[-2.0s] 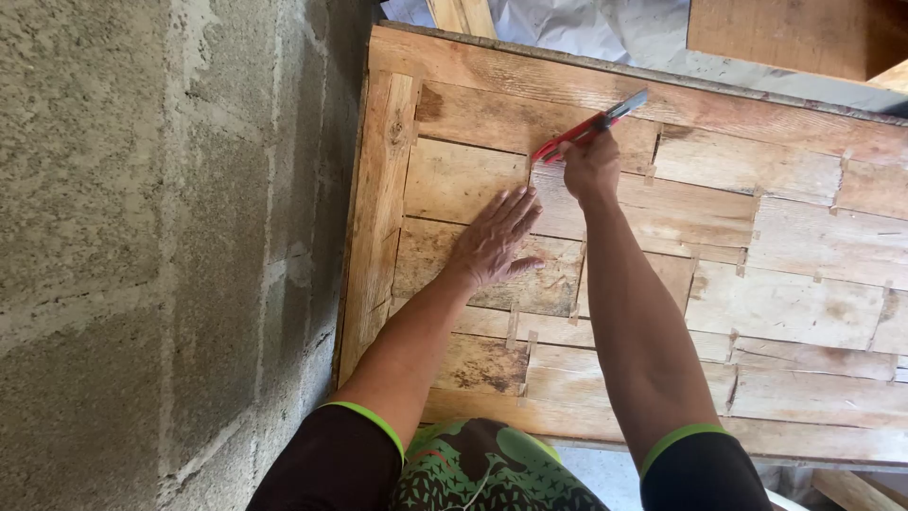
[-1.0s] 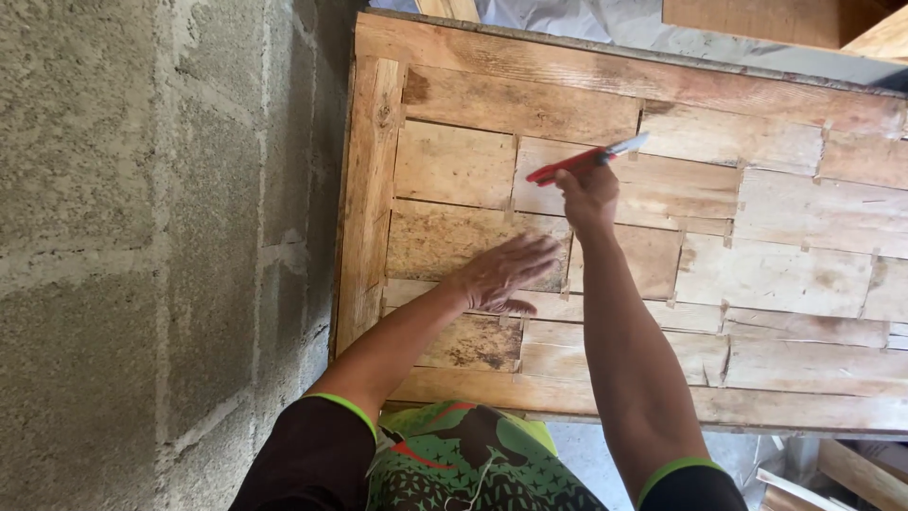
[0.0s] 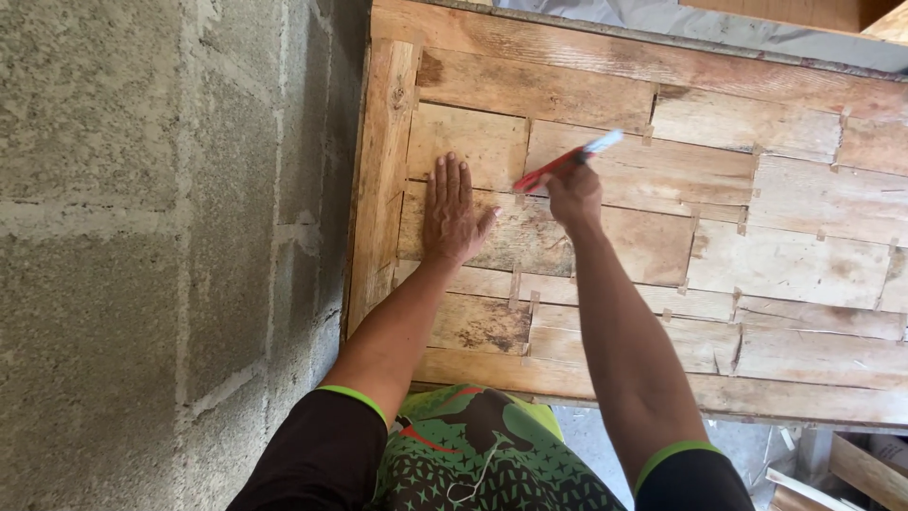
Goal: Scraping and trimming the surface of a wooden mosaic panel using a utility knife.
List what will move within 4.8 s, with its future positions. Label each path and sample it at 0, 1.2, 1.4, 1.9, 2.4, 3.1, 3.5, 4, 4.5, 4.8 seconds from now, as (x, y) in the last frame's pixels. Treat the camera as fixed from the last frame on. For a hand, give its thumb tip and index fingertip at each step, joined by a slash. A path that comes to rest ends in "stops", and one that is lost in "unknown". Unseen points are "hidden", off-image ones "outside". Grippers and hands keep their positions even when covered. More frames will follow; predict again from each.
red utility knife: (569, 160) (564, 153) (595, 171) (670, 226) (662, 273) (555, 254) (555, 248) (560, 258) (543, 262) (554, 259)
left hand: (499, 204)/(459, 159) (499, 204)/(459, 157) (499, 207)/(462, 158) (562, 291)/(551, 239) (562, 304)/(533, 250) (537, 380)/(515, 326) (538, 383)/(517, 329) (536, 385)/(514, 333) (537, 396)/(514, 341) (533, 396)/(512, 345)
right hand: (545, 177)/(552, 174) (541, 172)/(551, 168) (568, 182)/(578, 176) (635, 222)/(645, 220) (629, 269)/(642, 266) (535, 269)/(541, 264) (535, 265)/(548, 259) (538, 272)/(548, 265) (529, 285)/(536, 275) (531, 278)/(545, 271)

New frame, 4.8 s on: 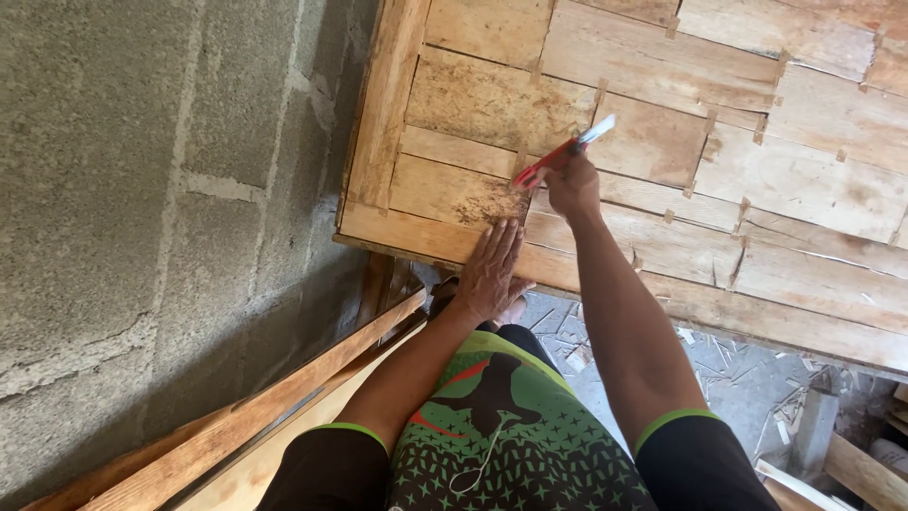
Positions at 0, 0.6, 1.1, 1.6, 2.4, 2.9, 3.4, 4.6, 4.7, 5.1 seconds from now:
red utility knife: (565, 150) (593, 137) (579, 162) (565, 156) (582, 159) (572, 168) (554, 191) (755, 347) (763, 363) (776, 387)
left hand: (535, 283)/(517, 226) (524, 264)/(505, 210) (563, 284)/(544, 223) (557, 295)/(543, 238) (554, 301)/(538, 244) (554, 303)/(539, 245) (549, 311)/(536, 255) (629, 367)/(644, 311) (641, 351)/(643, 298) (661, 302)/(660, 302)
right hand: (540, 170)/(555, 165) (567, 149)/(582, 140) (555, 178)/(567, 176) (543, 175)/(556, 170) (558, 174)/(574, 171) (555, 188)/(561, 180) (535, 212)/(542, 205) (721, 334)/(740, 330) (734, 353)/(762, 347) (743, 383)/(750, 375)

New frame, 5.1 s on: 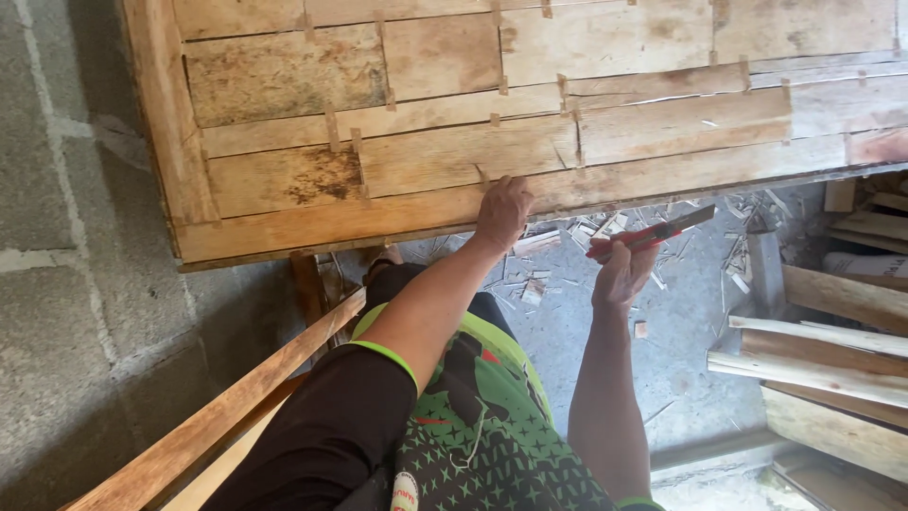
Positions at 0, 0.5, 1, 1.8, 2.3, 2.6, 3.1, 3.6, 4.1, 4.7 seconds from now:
red utility knife: (651, 234) (680, 247) (599, 203) (553, 165) (555, 171) (566, 183) (523, 131) (533, 143) (528, 147) (533, 130)
left hand: (527, 204)/(526, 204) (580, 264)/(595, 265) (502, 197)/(469, 149) (506, 257)/(497, 206) (488, 257)/(482, 211) (478, 194)/(455, 143) (470, 204)/(466, 154) (465, 219)/(459, 162) (465, 221)/(459, 161) (450, 213)/(444, 161)
right hand: (622, 245)/(628, 234) (648, 252)/(660, 242) (565, 204)/(578, 198) (529, 174)/(538, 167) (529, 180)/(538, 174) (534, 184)/(546, 180) (499, 138)/(509, 132) (500, 150)/(510, 143) (500, 154)/(512, 143) (498, 134)/(512, 127)

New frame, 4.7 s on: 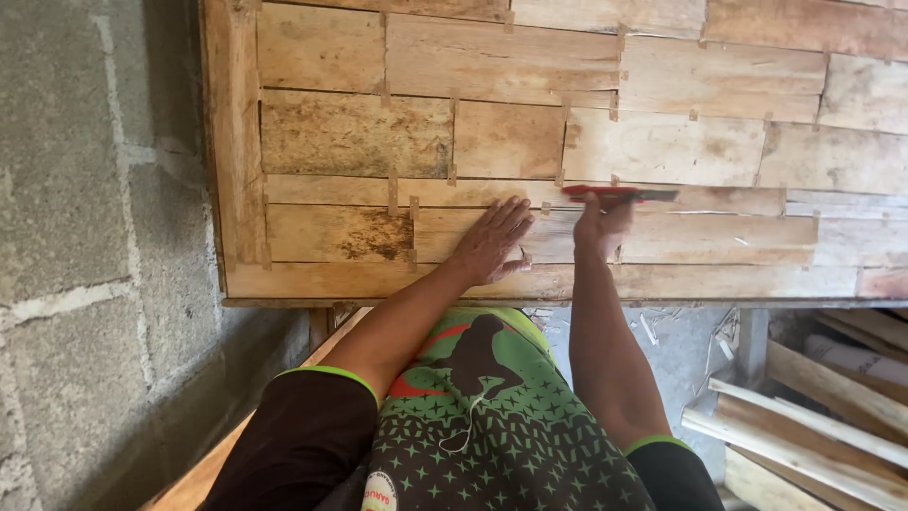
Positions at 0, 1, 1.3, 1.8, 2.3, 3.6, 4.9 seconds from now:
red utility knife: (617, 194) (583, 175) (614, 205) (664, 204) (618, 164) (603, 159) (673, 80)
left hand: (529, 265)/(530, 214) (462, 147)/(463, 147) (475, 151)/(469, 151) (519, 186)/(519, 192) (553, 245)/(544, 187) (556, 243)/(547, 189) (608, 194)/(592, 139)
right hand: (581, 192)/(595, 186) (553, 183)/(565, 177) (583, 206)/(596, 198) (630, 199)/(637, 194) (588, 173)/(597, 165) (581, 179)/(591, 172) (644, 91)/(658, 86)

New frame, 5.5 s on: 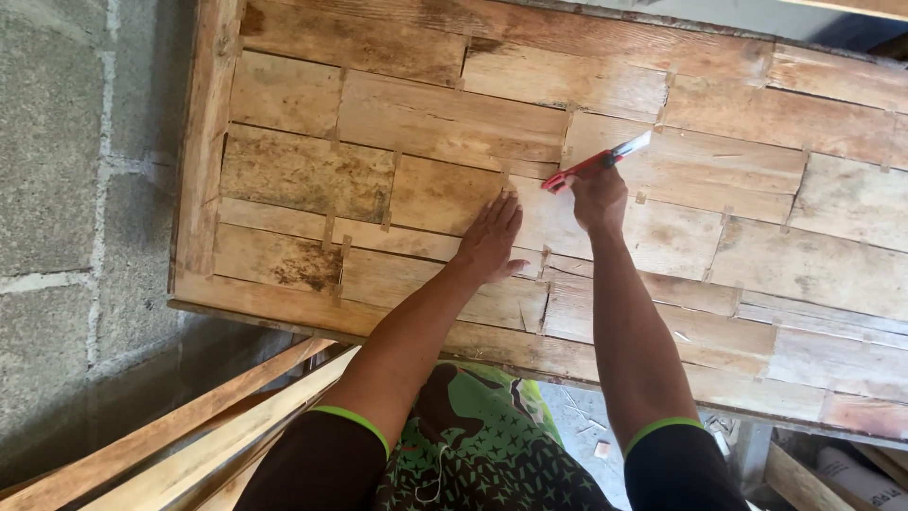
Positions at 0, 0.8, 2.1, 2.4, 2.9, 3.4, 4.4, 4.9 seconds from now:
red utility knife: (596, 162) (551, 152) (553, 144) (529, 140) (583, 145) (521, 97) (499, 45) (517, 50)
left hand: (527, 264)/(517, 205) (512, 275)/(511, 214) (466, 162)/(470, 160) (510, 304)/(511, 297) (510, 212)/(510, 211) (437, 137)/(410, 83) (437, 131)/(411, 75) (435, 128)/(410, 72)
right hand: (569, 179)/(583, 173) (527, 170)/(544, 164) (526, 154)/(541, 149) (510, 165)/(522, 148) (551, 152)/(564, 145) (493, 106)/(506, 102) (471, 60)/(487, 57) (489, 66)/(502, 59)

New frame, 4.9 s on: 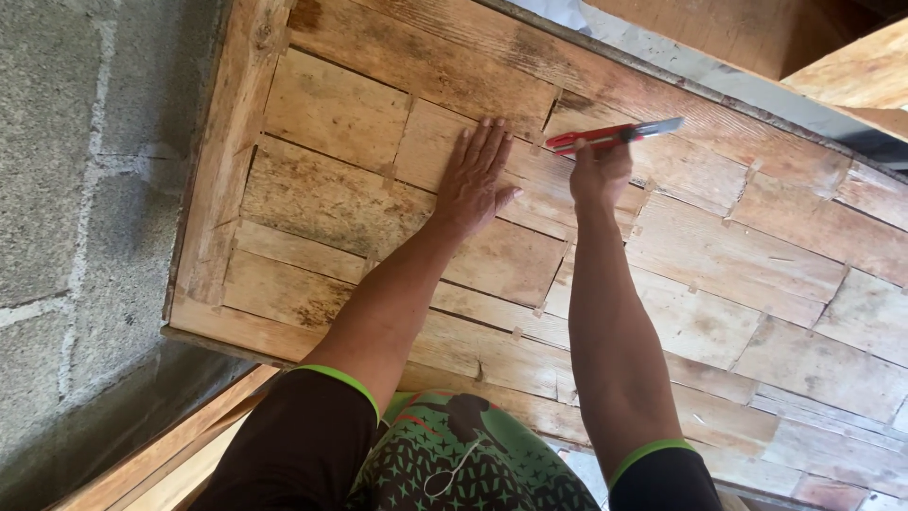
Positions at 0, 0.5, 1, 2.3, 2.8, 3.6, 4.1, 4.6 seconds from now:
red utility knife: (613, 135) (588, 132) (608, 137) (617, 358) (603, 425) (611, 452) (646, 473) outside
left hand: (522, 190)/(508, 130) (521, 193)/(508, 133) (520, 195)/(507, 135) (560, 186)/(525, 124) (594, 274)/(610, 223) (590, 315)/(604, 267) (607, 381)/(623, 323) (643, 397)/(651, 338)
right hand: (580, 141)/(593, 137) (558, 145)/(569, 143) (575, 139)/(591, 138) (588, 340)/(598, 337) (576, 403)/(588, 408) (586, 429)/(596, 432) (624, 448)/(629, 458) outside

